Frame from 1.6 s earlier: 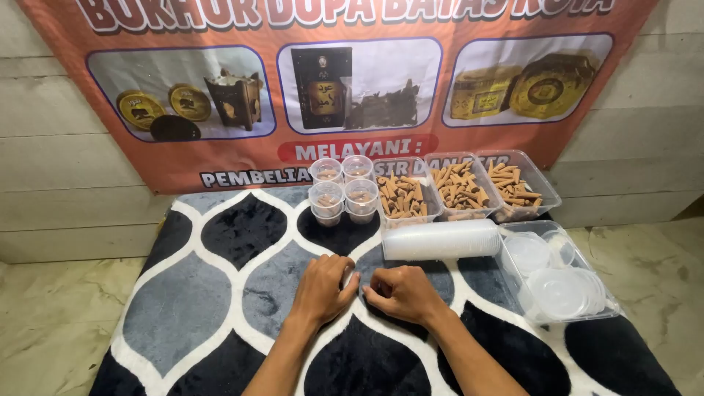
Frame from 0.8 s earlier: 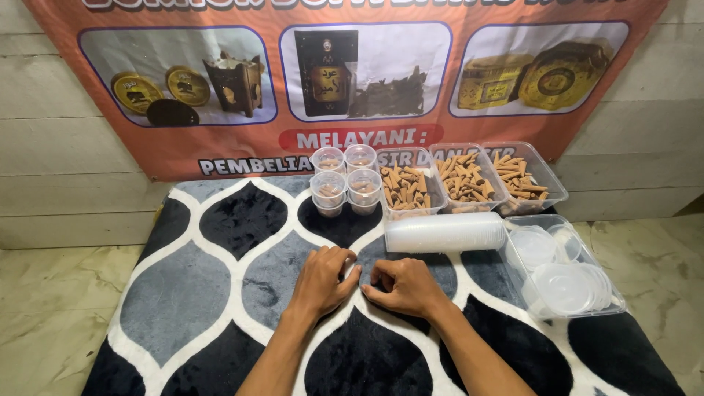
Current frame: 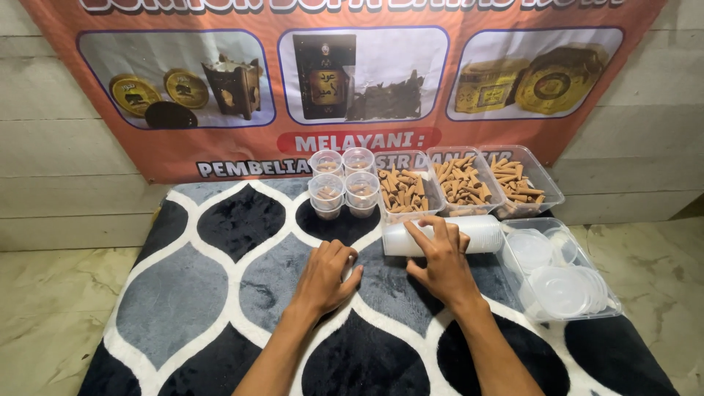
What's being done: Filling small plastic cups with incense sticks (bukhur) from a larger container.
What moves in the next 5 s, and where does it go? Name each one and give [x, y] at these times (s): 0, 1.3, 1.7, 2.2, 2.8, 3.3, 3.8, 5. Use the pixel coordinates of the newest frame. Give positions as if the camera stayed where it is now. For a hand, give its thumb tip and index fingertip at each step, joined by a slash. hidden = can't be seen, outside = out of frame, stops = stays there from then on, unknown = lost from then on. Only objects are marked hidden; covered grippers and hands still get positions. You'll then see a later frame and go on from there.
small clear plastic cup: [395, 240] [352, 251] [354, 249] [355, 250] [353, 246] [351, 253] stops
brown incense cone: hidden hidden hidden hidden [380, 206] [351, 259] stops
left hand: [362, 266]/[355, 257] [373, 271]/[344, 235] [374, 266]/[354, 231] [374, 265]/[360, 239] stops
right hand: [413, 262]/[407, 226] [400, 261]/[408, 220] [400, 185]/[403, 186] [401, 193]/[403, 198] [382, 214]/[384, 209] [353, 262]/[359, 256] [403, 189]/[410, 192] [354, 248]/[356, 243]

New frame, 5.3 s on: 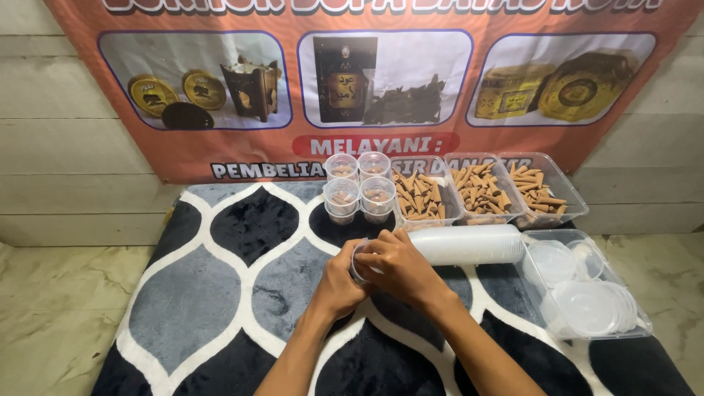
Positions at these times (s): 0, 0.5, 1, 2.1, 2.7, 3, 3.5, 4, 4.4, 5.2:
brown incense cone: hidden hidden hidden hidden hidden hidden [401, 183] [363, 255] [366, 261] hidden
right hand: [359, 269]/[357, 265] [408, 193]/[409, 196] [423, 203]/[421, 203] [368, 268]/[366, 261] [408, 211]/[412, 207] [411, 220]/[415, 210] [403, 194]/[404, 191] [368, 263]/[366, 259] [374, 248]/[376, 247] [416, 218]/[422, 217]

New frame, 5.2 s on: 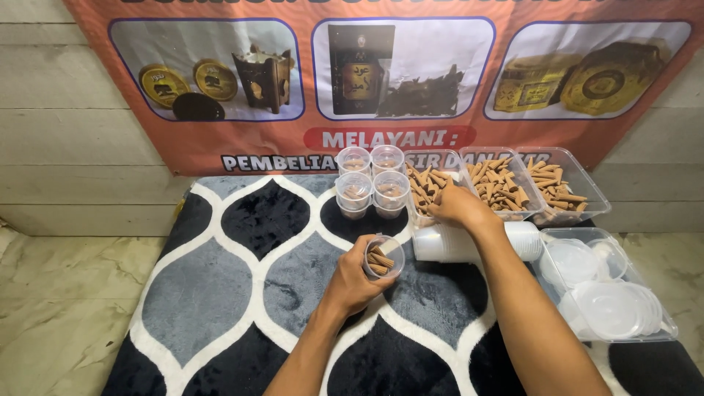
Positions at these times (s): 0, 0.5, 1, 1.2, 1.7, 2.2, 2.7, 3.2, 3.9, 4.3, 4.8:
round clear plastic lid: hidden hidden hidden hidden hidden hidden hidden [595, 240] [381, 248] [375, 253] [374, 257]
brown incense cone: hidden [430, 194] [380, 253] [378, 251] [383, 254] hidden hidden hidden hidden hidden hidden
right hand: [429, 214]/[435, 213] [430, 202]/[433, 194] [390, 262]/[388, 254] [386, 262]/[383, 252] [398, 253]/[398, 249] [543, 231]/[558, 231] [556, 245]/[568, 262] [595, 235]/[609, 226] [391, 267]/[382, 268] [385, 274]/[376, 272] [388, 280]/[380, 281]

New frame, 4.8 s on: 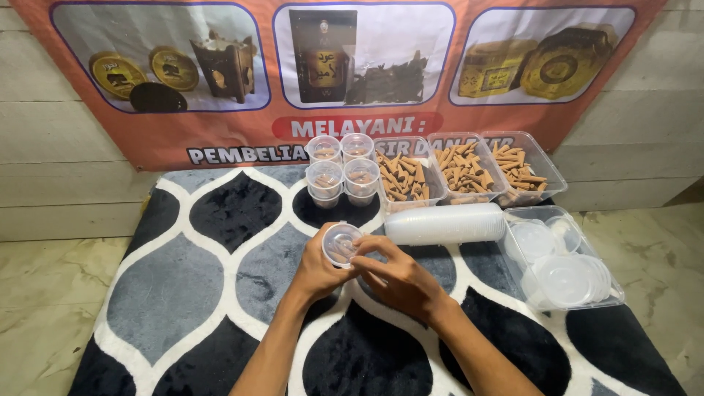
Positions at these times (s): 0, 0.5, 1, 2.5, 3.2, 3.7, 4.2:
left hand: [370, 268]/[355, 231] [370, 281]/[357, 233] [328, 240]/[352, 230] [354, 230]/[357, 230] [335, 223]/[346, 225] [331, 227]/[346, 215] [331, 228]/[342, 214]
right hand: [358, 264]/[350, 265] [359, 270]/[350, 267] [349, 254]/[353, 236] [350, 242]/[344, 231] [347, 254]/[350, 226] [351, 247]/[359, 220] [346, 255]/[359, 219]

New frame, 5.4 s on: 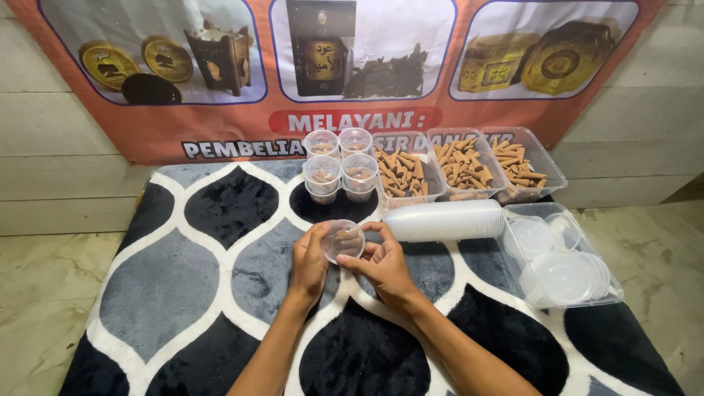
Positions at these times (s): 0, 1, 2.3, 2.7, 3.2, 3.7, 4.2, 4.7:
small clear plastic cup: [342, 243] [342, 245] [339, 240] [346, 245] [342, 247] [341, 243] [313, 223] [272, 183]
round clear plastic lid: [342, 240] [342, 242] [339, 238] [346, 242] [342, 245] [341, 239] [313, 218] [272, 178]
left hand: [329, 221]/[343, 218] [327, 222]/[340, 211] [316, 219]/[342, 220] [336, 223]/[343, 218] [334, 221]/[347, 225] [352, 265]/[328, 219] [325, 238]/[297, 217] [288, 195]/[255, 186]
right hand: [339, 259]/[357, 228] [336, 257]/[343, 219] [336, 260]/[349, 229] [346, 245]/[343, 219] [328, 279]/[340, 224] [351, 269]/[358, 228] [345, 261]/[358, 227] [333, 268]/[344, 238]

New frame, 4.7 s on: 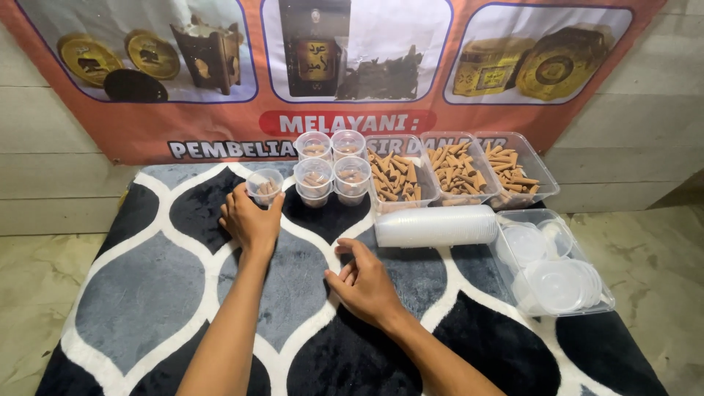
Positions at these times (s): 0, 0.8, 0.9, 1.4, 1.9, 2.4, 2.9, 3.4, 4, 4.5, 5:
small clear plastic cup: [264, 187] [281, 165] stops
round clear plastic lid: [264, 183] [281, 161] stops
small clear plastic cup: hidden hidden hidden [390, 231] [390, 231] [390, 231] [390, 231] [390, 231] [388, 233] [385, 233] [358, 237]
left hand: [281, 199]/[247, 189] [298, 175]/[270, 169] [298, 175]/[270, 169] [284, 213]/[277, 213] [343, 264]/[332, 269] [344, 269]/[333, 273] [345, 268]/[334, 272] [358, 263]/[355, 243] [382, 250]/[384, 223] [380, 250]/[387, 223] [358, 258]/[349, 215]
right hand: [326, 276]/[339, 244] [326, 273]/[333, 249] [326, 273]/[333, 249] [327, 272]/[332, 261] [347, 274]/[360, 277] [345, 274]/[359, 278] [352, 268]/[352, 262] [409, 254]/[403, 218] stops

